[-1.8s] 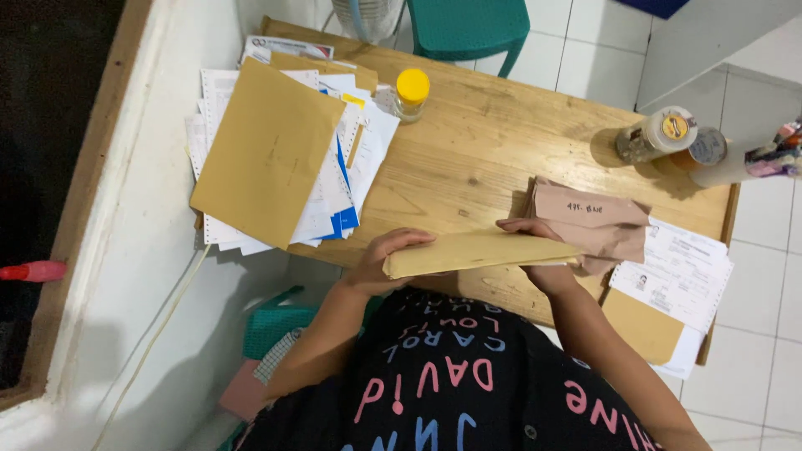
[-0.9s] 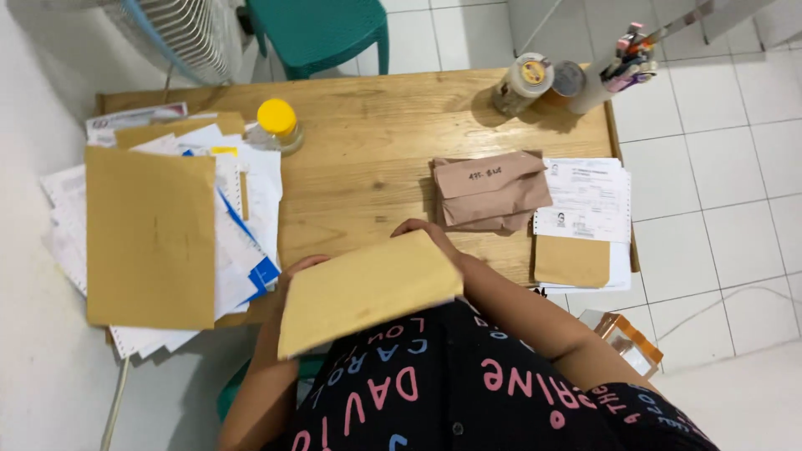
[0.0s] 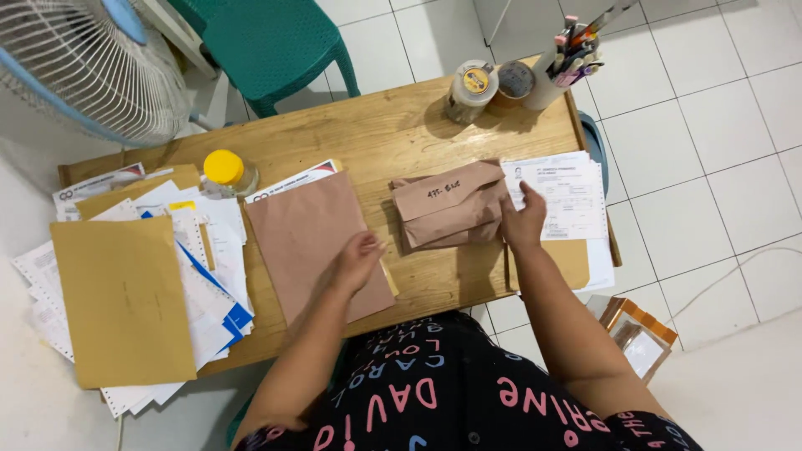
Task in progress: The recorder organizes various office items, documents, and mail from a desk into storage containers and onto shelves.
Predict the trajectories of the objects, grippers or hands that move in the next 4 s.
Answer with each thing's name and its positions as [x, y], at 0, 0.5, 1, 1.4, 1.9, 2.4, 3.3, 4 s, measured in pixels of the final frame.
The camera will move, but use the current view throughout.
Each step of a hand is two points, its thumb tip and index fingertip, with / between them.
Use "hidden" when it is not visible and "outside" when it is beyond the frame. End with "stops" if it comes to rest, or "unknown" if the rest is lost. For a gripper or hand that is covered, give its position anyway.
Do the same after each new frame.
bundle of folded brown envelopes with handwriting: [450, 204] [453, 208] [465, 229] [463, 227] [554, 321] outside outside outside
left hand: [381, 244]/[366, 232] [426, 208]/[412, 205] [437, 258]/[426, 235] [439, 261]/[434, 235] [502, 332]/[511, 306] [790, 427]/[777, 383] outside outside
right hand: [505, 197]/[519, 183] [490, 210]/[493, 200] [485, 231]/[483, 219] [493, 234]/[491, 221] [586, 356]/[579, 326] outside outside outside

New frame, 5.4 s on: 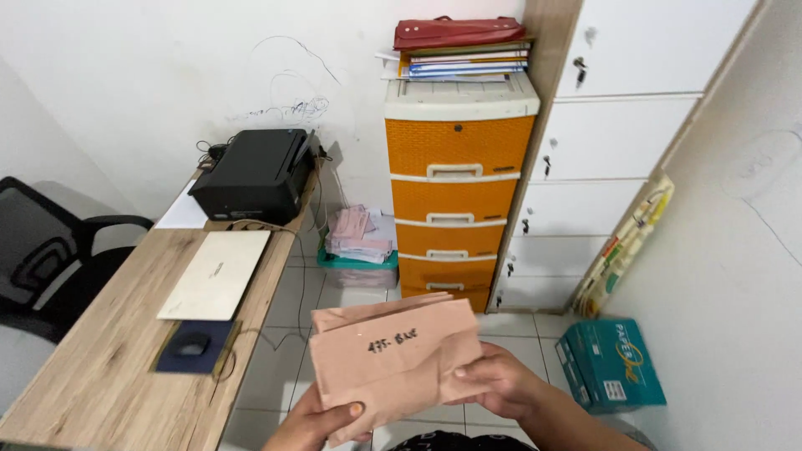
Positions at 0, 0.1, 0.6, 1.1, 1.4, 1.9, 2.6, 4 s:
bundle of folded brown envelopes with handwriting: [397, 361] [373, 319] [393, 148] [487, 67] [489, 64] [497, 51] hidden hidden
left hand: [359, 399]/[353, 360] [339, 354]/[338, 325] [361, 161]/[371, 149] [462, 82]/[455, 78] [466, 93]/[460, 68] [438, 122]/[436, 90] [324, 323]/[300, 316] outside
right hand: [460, 367]/[440, 349] [435, 324]/[419, 310] [440, 169]/[441, 164] [520, 70]/[529, 46] [503, 83]/[511, 64] [445, 117]/[443, 100] [343, 261]/[317, 252] unknown

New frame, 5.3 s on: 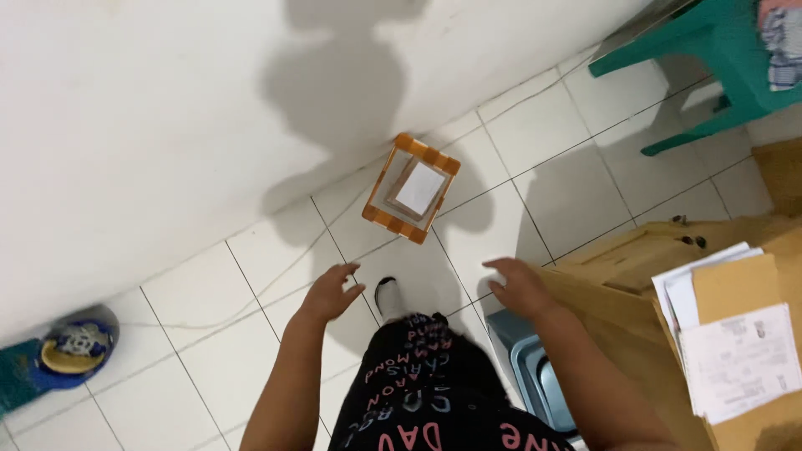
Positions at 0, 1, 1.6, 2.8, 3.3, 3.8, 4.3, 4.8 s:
white box with orange tape: [411, 190] [406, 206] [365, 256] outside outside outside outside outside
small brown parcel with white label: [419, 189] [413, 212] [373, 263] outside outside outside outside outside
left hand: [362, 287]/[357, 265] [366, 212]/[370, 223] [326, 270]/[315, 271] outside outside outside outside outside
right hand: [490, 283]/[485, 265] [446, 194]/[458, 191] [403, 234]/[414, 224] outside outside outside outside outside

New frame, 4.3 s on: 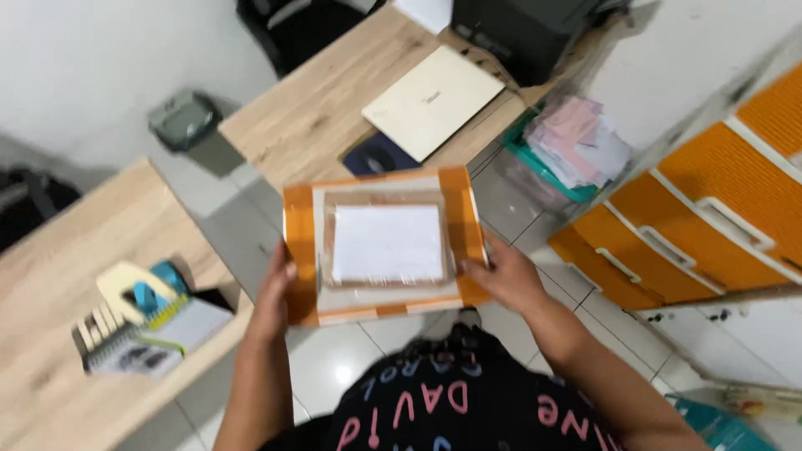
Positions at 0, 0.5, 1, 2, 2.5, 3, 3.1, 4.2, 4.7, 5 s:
white box with orange tape: [383, 247] [370, 192] [371, 206] [373, 212] [355, 170] outside outside outside outside outside
small brown parcel with white label: [386, 242] [370, 189] [358, 157] [377, 215] [351, 178] outside outside outside outside outside
left hand: [295, 265]/[288, 234] [319, 243]/[284, 219] [313, 240]/[280, 218] [296, 249]/[305, 235] unknown
right hand: [465, 266]/[481, 224] [446, 187]/[447, 157] [412, 167]/[375, 128] [452, 165]/[448, 144] [464, 182]/[445, 183] outside outside outside outside outside

